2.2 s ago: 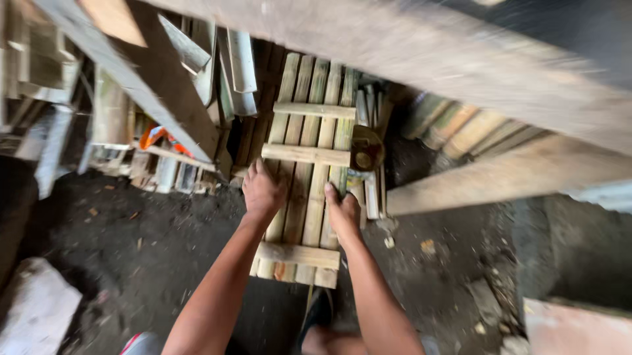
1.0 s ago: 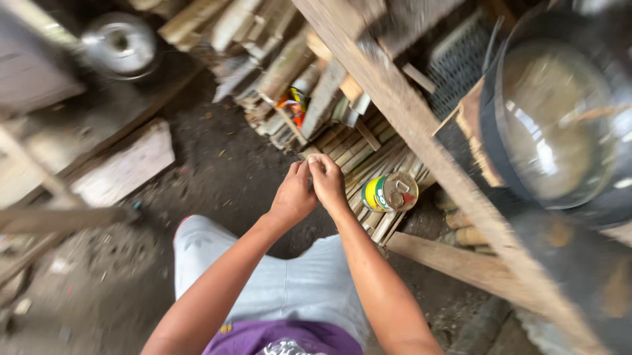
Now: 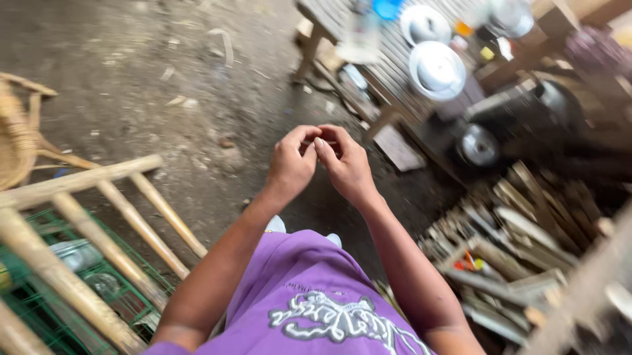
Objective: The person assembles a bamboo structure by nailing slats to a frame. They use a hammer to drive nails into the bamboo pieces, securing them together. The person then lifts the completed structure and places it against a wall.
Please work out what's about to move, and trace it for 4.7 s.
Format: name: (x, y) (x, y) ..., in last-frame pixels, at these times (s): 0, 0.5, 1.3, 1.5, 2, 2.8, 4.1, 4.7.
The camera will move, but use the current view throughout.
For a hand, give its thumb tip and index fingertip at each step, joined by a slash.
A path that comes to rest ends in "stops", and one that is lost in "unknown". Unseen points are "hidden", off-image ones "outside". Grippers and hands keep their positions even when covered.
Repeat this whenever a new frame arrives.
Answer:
left hand: (316, 142)/(318, 131) (152, 15)/(151, 6) outside outside outside outside outside outside
right hand: (318, 145)/(318, 133) (148, 3)/(147, 6) outside outside outside outside outside outside

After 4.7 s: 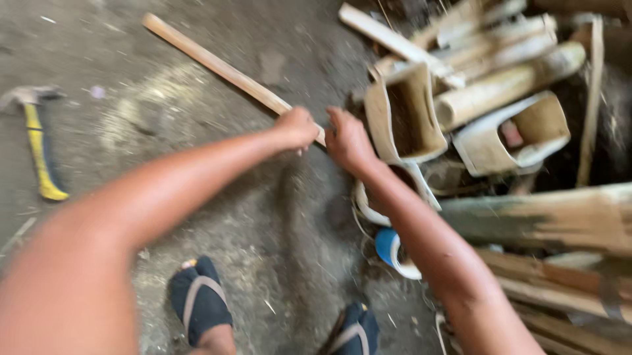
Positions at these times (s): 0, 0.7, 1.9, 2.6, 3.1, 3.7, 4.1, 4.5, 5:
long bamboo slat: (235, 79) (465, 84) (341, 102) hidden hidden hidden hidden hidden hidden
machete with blue-tipped handle: (101, 354) (101, 354) (101, 354) (101, 354) (101, 354) outside outside outside outside
left hand: (315, 126)/(315, 136) (400, 122)/(404, 112) (87, 239)/(102, 238) outside outside (138, 351)/outside outside outside outside
right hand: (331, 130)/(333, 111) (415, 129)/(403, 133) (104, 238)/(93, 241) outside outside outside outside outside outside

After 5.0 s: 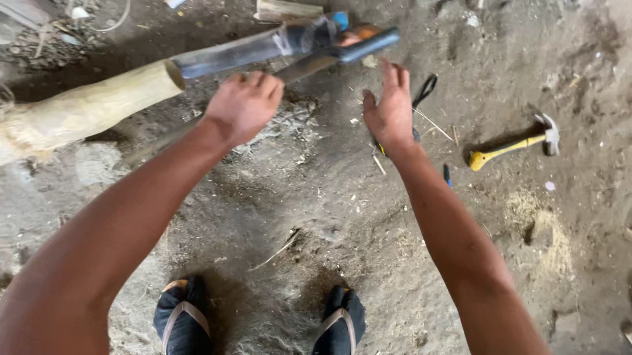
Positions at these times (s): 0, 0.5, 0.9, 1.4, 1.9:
machete with blue-tipped handle: (265, 46) (265, 46) (265, 49) (270, 27) hidden
hand saw with orange handle: (281, 77) (243, 48) (215, 27) (211, 17) (218, 17)
left hand: (261, 95)/(267, 81) (190, 21)/(196, 6) (257, 81)/(261, 74) (250, 28)/(250, 34) (393, 115)/(397, 114)
right hand: (368, 95)/(382, 57) (320, 28)/outside (332, 54)/(347, 40) (318, 39)/(320, 26) (404, 119)/(402, 111)

